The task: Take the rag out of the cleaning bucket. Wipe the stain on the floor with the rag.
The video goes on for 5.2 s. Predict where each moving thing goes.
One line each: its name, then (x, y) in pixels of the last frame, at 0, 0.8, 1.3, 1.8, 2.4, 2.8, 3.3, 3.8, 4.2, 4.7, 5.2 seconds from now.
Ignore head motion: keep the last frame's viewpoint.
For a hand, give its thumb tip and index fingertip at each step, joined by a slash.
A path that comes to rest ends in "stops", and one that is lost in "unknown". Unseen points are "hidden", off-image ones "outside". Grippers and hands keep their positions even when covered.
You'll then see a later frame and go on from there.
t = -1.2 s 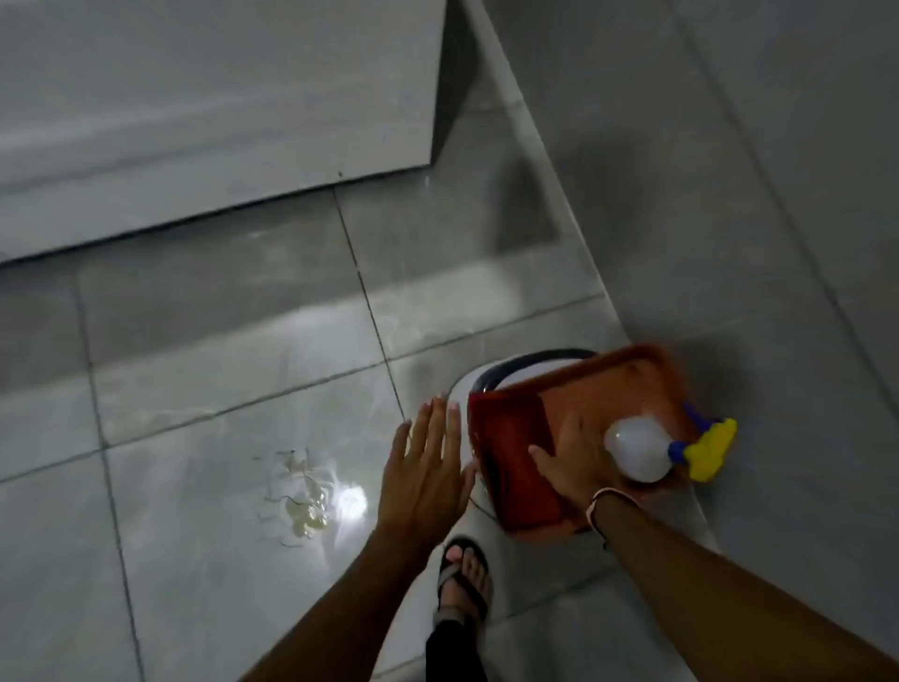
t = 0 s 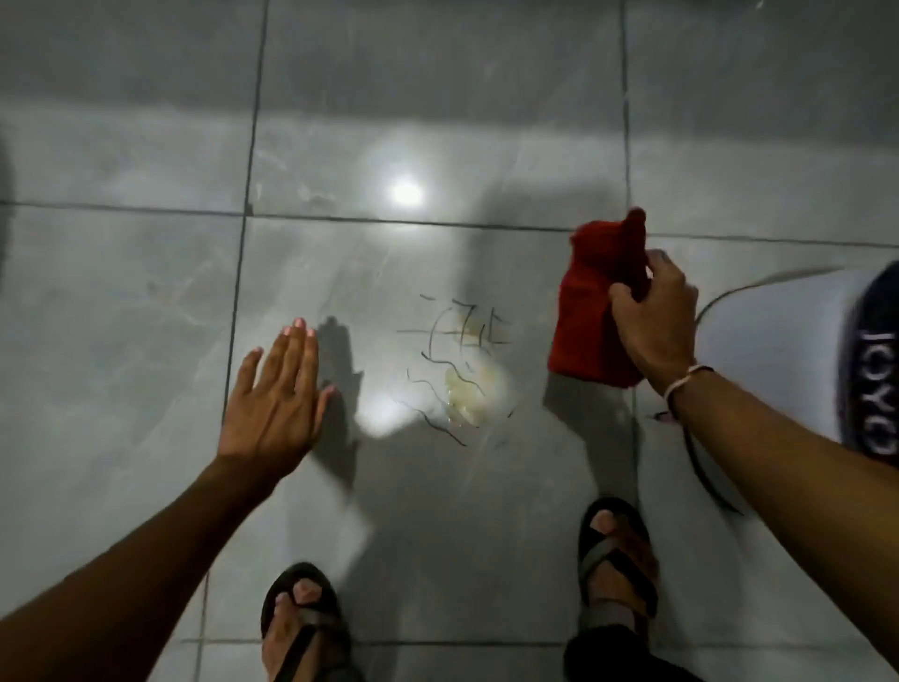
red rag: (600, 302) (440, 530) (438, 302) (516, 282) (486, 409) (414, 427) (454, 336) (452, 285) (551, 401) (497, 477) (444, 442)
left hand: (328, 387)/(302, 337) (310, 406)/(301, 365) (310, 404)/(300, 363) (306, 402)/(291, 363) stops
right hand: (618, 288)/(620, 264) (455, 553)/(421, 519) (418, 331)/(412, 287) (502, 300)/(498, 258) (482, 433)/(463, 400) (413, 463)/(385, 430) (438, 364)/(425, 323) (429, 307)/(423, 264) (541, 428)/(525, 390) (500, 502)/(467, 475) (440, 476)/(413, 443)

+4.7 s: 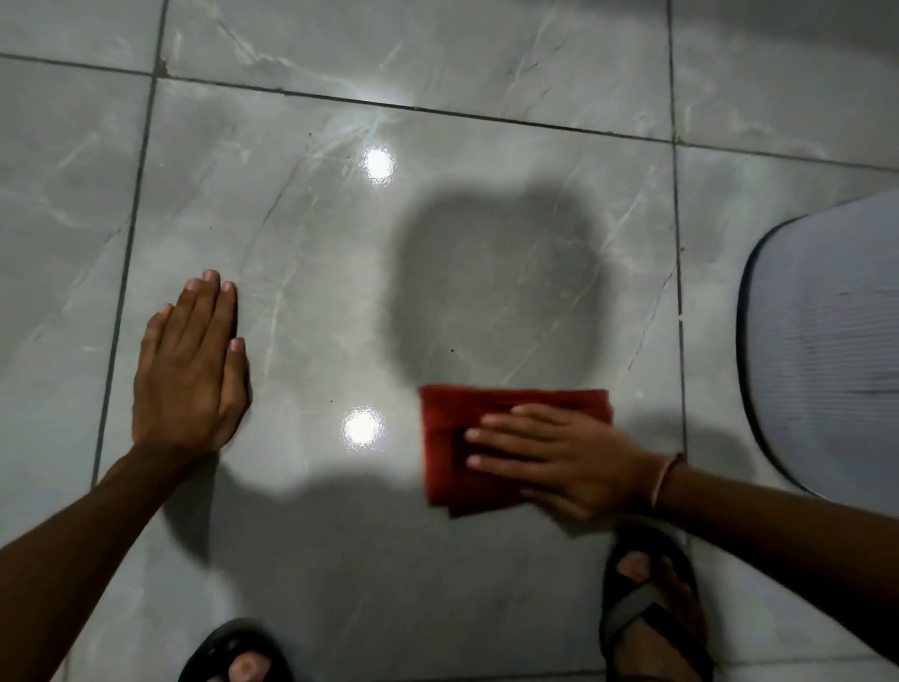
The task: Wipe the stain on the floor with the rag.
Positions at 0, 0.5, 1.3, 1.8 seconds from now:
red rag: (513, 447) (441, 399) (503, 343) (435, 334)
right hand: (515, 482)/(471, 446) (433, 448)/(396, 400) (498, 381)/(463, 338) (418, 385)/(389, 335)

